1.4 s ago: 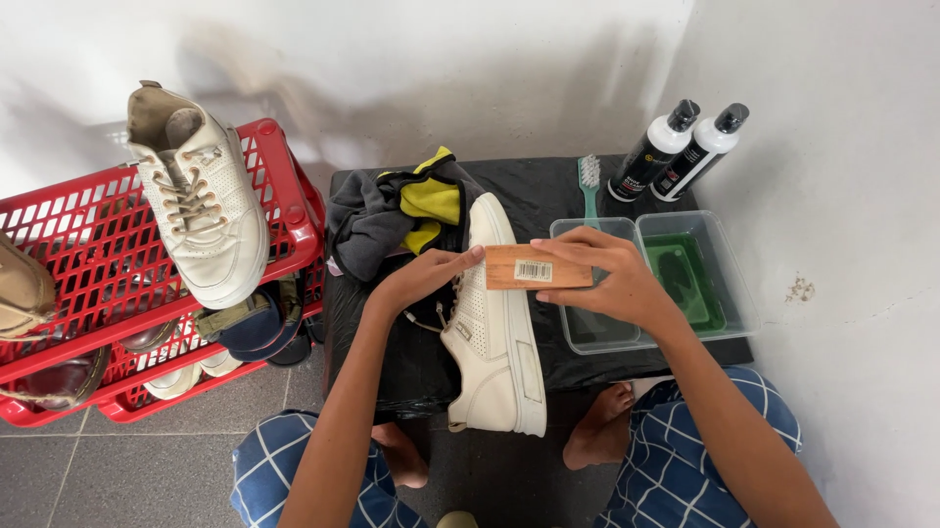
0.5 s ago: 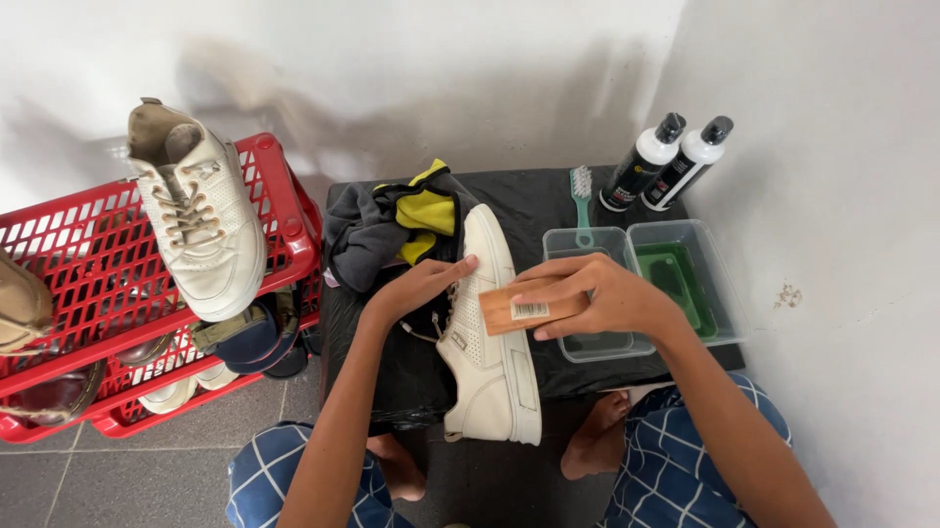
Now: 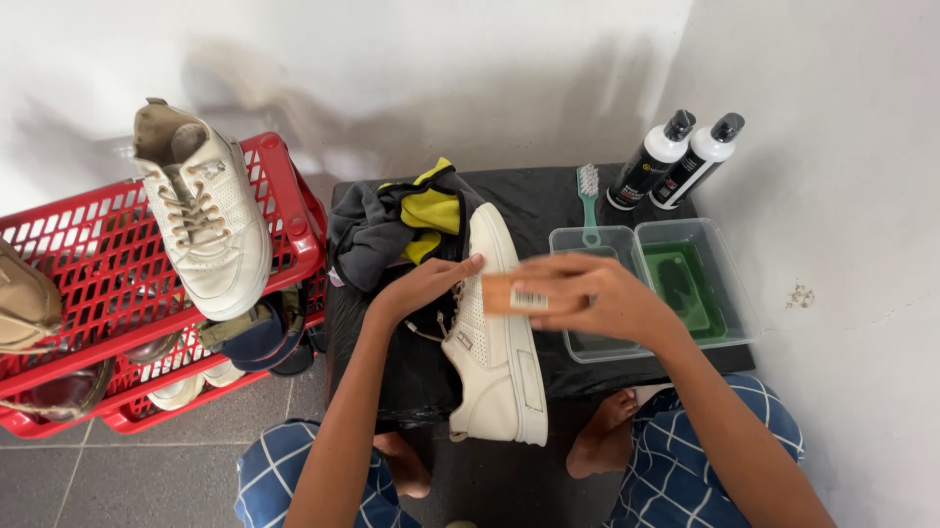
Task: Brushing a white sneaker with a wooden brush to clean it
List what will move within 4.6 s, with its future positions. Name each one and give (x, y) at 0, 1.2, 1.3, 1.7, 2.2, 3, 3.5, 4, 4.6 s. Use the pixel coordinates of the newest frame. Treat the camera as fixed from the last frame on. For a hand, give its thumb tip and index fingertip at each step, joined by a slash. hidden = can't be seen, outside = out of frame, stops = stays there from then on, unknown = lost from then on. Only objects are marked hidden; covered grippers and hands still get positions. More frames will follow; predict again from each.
wooden shoe brush: (533, 296) (551, 292) (552, 288) (559, 256) (554, 274) (560, 296) (565, 269) (574, 288) (574, 315)
left hand: (481, 261)/(481, 278) (486, 277)/(458, 286) (486, 273)/(466, 276) (502, 251)/(478, 272) (496, 258)/(472, 284) (487, 261)/(468, 283) (486, 261)/(469, 283) (485, 258)/(468, 281) (482, 261)/(478, 282)
right hand: (530, 323)/(515, 290) (558, 325)/(534, 284) (558, 321)/(535, 278) (561, 286)/(540, 247) (551, 300)/(531, 260) (571, 327)/(542, 281) (573, 299)/(549, 258) (586, 314)/(557, 275) (595, 344)/(553, 299)

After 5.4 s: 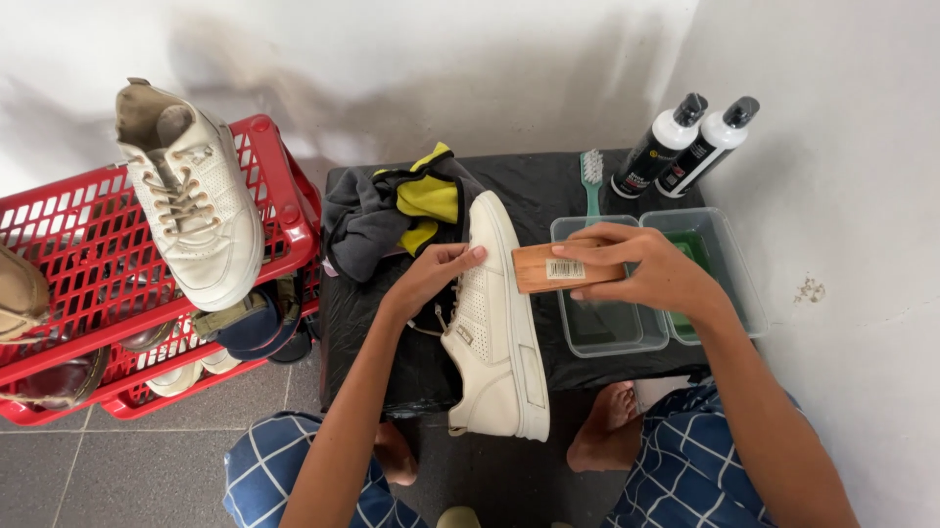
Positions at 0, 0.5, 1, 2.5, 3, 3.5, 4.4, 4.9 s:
wooden shoe brush: (567, 265) (552, 305) (552, 295) (551, 312) (544, 319) (544, 301) (553, 271) (552, 267)
left hand: (483, 251)/(464, 273) (483, 250)/(465, 275) (483, 250)/(465, 275) (480, 250)/(468, 276) (477, 251)/(466, 277) (482, 251)/(465, 277) (505, 258)/(479, 279) (506, 257)/(479, 280)
right hand: (576, 298)/(553, 255) (566, 337)/(535, 296) (569, 332)/(538, 286) (571, 345)/(536, 298) (564, 346)/(526, 301) (557, 329)/(534, 286) (561, 307)/(537, 253) (560, 299)/(539, 249)

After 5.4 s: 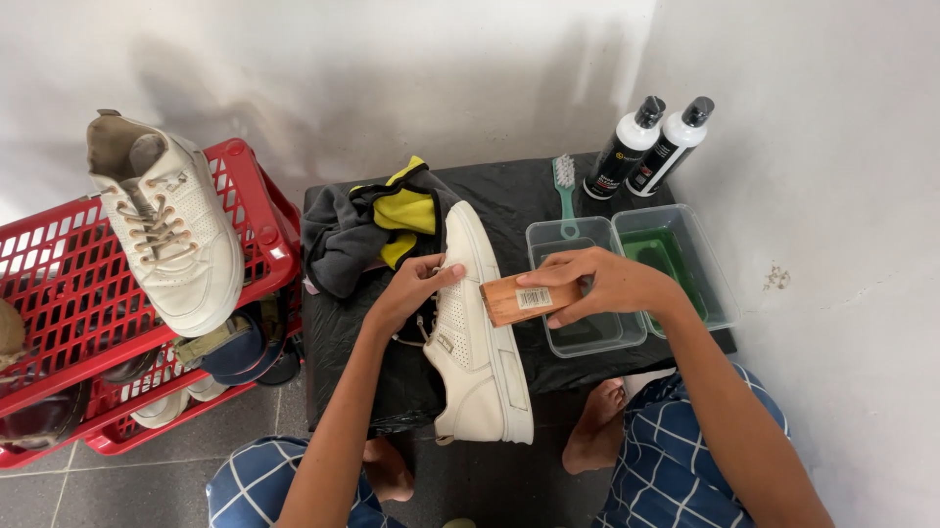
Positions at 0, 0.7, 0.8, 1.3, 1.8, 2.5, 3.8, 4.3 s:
left hand: (474, 267)/(454, 287) (476, 265)/(454, 286) (476, 266)/(454, 286) (477, 267)/(459, 285) (466, 271)/(460, 282) (477, 263)/(462, 282) (476, 264)/(450, 285) (465, 270)/(468, 267)
right hand: (548, 326)/(515, 279) (544, 320)/(514, 272) stops

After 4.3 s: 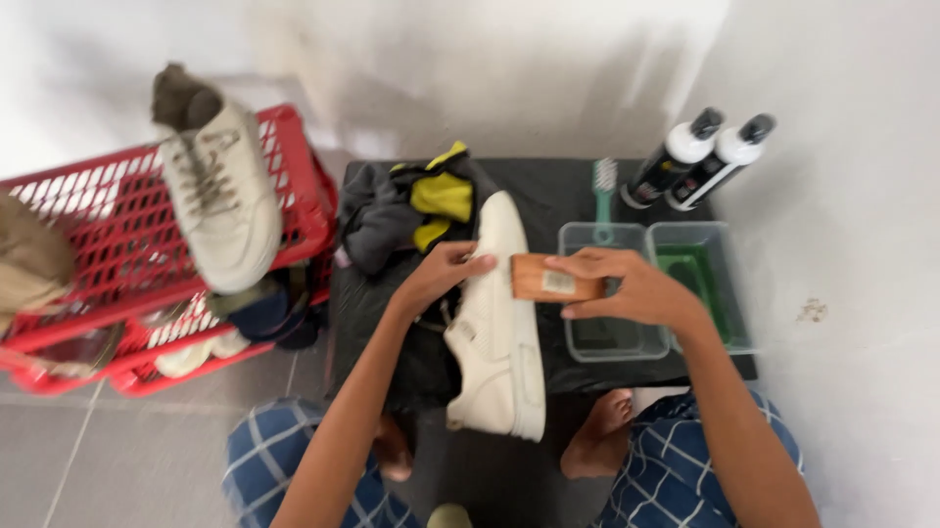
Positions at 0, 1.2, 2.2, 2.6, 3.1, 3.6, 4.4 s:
wooden shoe brush: (560, 279) (562, 309) (561, 297) (563, 296) (592, 202) (545, 200) (545, 204)
left hand: (494, 261)/(496, 259) (497, 255)/(480, 273) (508, 255)/(482, 273) (510, 253)/(483, 273) (508, 258)/(473, 276) (510, 253)/(476, 273) (490, 256)/(461, 271)
right hand: (564, 315)/(547, 263) (576, 345)/(545, 295) (574, 330)/(549, 280) (577, 330)/(549, 279) (590, 237)/(594, 173) (547, 219)/(544, 176) (569, 188)/(564, 175)

